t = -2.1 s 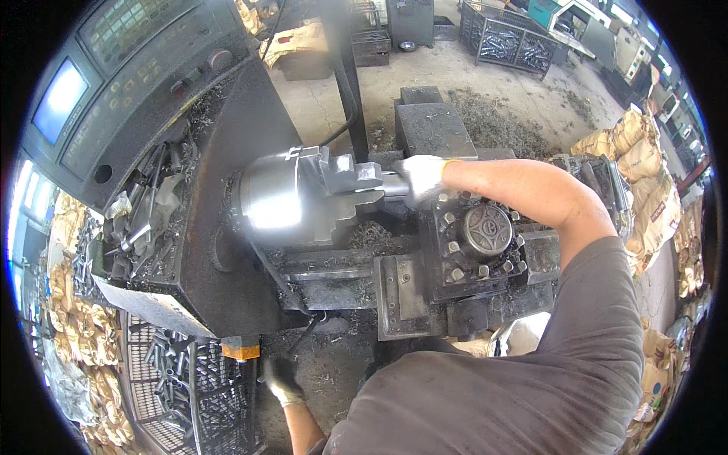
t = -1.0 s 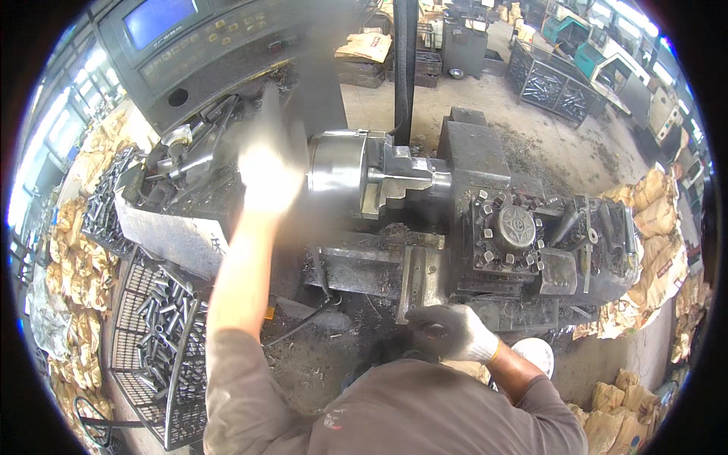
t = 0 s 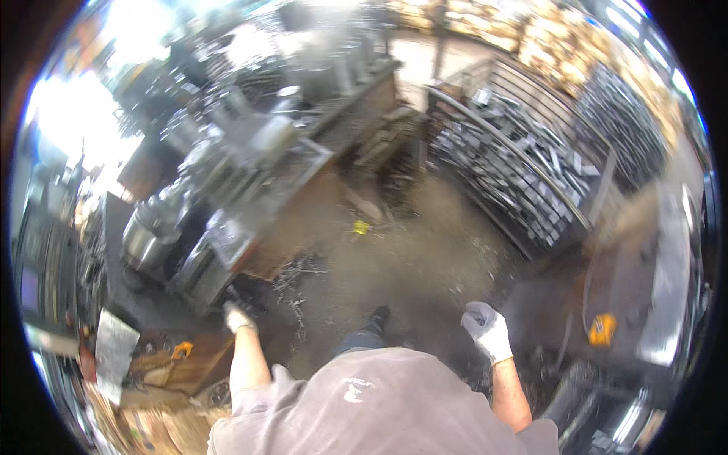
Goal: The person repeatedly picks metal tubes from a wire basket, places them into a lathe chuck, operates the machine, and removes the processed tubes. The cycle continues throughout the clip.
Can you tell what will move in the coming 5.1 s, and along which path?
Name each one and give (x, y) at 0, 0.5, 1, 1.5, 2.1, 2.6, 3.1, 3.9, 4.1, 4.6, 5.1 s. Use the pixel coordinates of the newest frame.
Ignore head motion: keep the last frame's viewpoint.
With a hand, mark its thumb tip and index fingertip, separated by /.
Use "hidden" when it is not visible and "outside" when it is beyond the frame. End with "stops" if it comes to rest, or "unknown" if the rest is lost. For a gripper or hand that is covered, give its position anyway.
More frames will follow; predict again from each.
flared steel tube: hidden hidden hidden hidden (513, 134) (490, 91) (359, 166) (209, 223) (201, 209) stops
flared steel tube: hidden hidden hidden hidden hidden (524, 133) (383, 110) (210, 126) (210, 125) (202, 122) (202, 122)
left hand: (233, 299)/(238, 295) (199, 367)/(190, 368) (316, 279)/(315, 283) (487, 128)/(491, 122) (500, 145)/(503, 144) (470, 95)/(483, 110) (376, 181)/(367, 183) (241, 230)/(226, 224) (191, 235)/(171, 226) (153, 219)/(137, 215) (152, 221)/(136, 216)
right hand: (463, 317)/(466, 306) (370, 269)/(372, 262) (444, 189)/(441, 186) (523, 186)/(527, 196) (516, 173)/(516, 176) (524, 152)/(523, 154) (397, 142)/(392, 136) (207, 134)/(210, 124) (215, 132)/(221, 126) (204, 186)/(208, 181) (190, 181)/(189, 177)

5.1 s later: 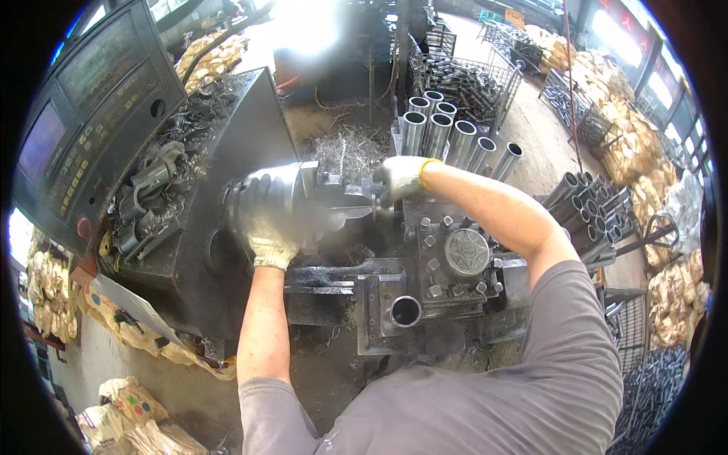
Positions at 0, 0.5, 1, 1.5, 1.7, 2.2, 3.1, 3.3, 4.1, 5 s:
flared steel tube: (400, 315) (400, 315) (400, 315) (400, 315) (400, 315) (345, 312) (377, 226) (405, 196) (364, 201) (383, 209)
flared steel tube: (375, 205) (386, 209) (362, 333) (383, 362) (455, 341) (464, 336) stops
steel half sleeve: hidden hidden (329, 322) (349, 365) (356, 342) (329, 313) (347, 234) (396, 202) hidden hidden
steel half sleeve: hidden hidden (335, 302) (381, 329) (381, 329) (374, 301) (351, 205) (394, 188) hidden hidden
left hand: (300, 207)/(281, 179) (301, 208)/(281, 179) (346, 336)/(336, 292) (331, 340)/(355, 335) (375, 344)/(358, 318) (305, 294)/(322, 282) (362, 273)/(359, 264) (344, 276)/(335, 259) (217, 364)/(225, 371) (128, 197)/(106, 177)
right hand: (388, 203)/(386, 188) (414, 227)/(410, 209) (404, 347)/(397, 303) (388, 386)/(384, 364) (425, 360)/(430, 337) (388, 355)/(390, 343) (411, 250)/(392, 188) (428, 202)/(421, 180) (380, 222)/(386, 214) (535, 306)/(536, 285)

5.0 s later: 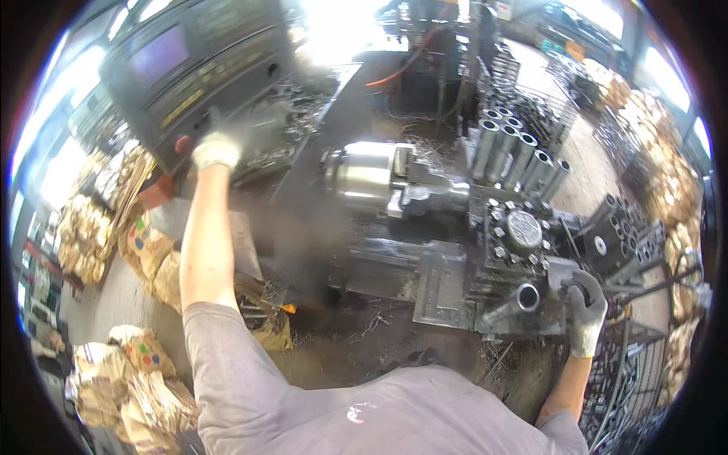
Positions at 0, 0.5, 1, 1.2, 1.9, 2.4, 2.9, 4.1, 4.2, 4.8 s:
flared steel tube: (512, 306) (512, 306) (421, 377) outside outside hidden hidden hidden hidden hidden
left hand: (236, 133)/(215, 111) (379, 358)/(376, 354) outside/(355, 454) outside outside outside unknown
right hand: (574, 289)/(576, 272) (537, 324)/(541, 303) (414, 379)/(415, 369) outside/(338, 446) outside unknown

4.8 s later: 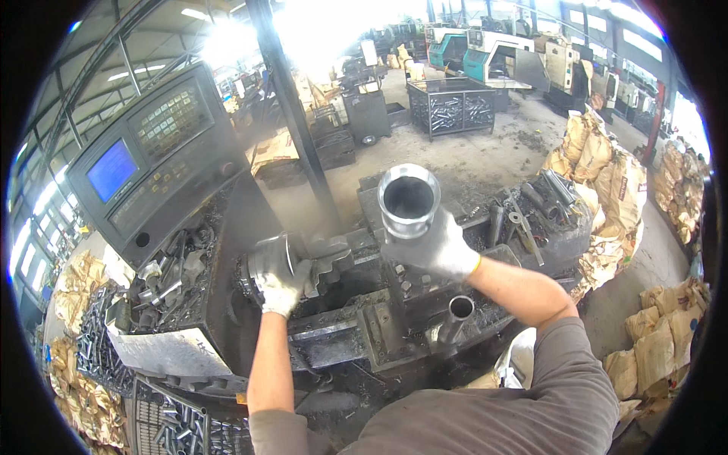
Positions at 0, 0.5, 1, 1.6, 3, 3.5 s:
flared steel tube: (408, 205) (356, 338) (354, 371) (342, 353) hidden hidden
flared steel tube: (455, 318) (455, 318) (455, 318) (455, 318) (455, 317) (344, 367)
steel half sleeve: (363, 286) (361, 342) hidden hidden (367, 365) (339, 367)
left hand: (305, 267)/(285, 236) (378, 361)/(342, 297) (381, 358)/(360, 338) (381, 359)/(352, 332) (337, 344)/(371, 342) (319, 342)/(342, 342)
right hand: (384, 252)/(399, 194) (350, 363)/(360, 312) (356, 348)/(359, 316) (362, 358)/(364, 328) (446, 332)/(453, 316) (384, 346)/(390, 333)

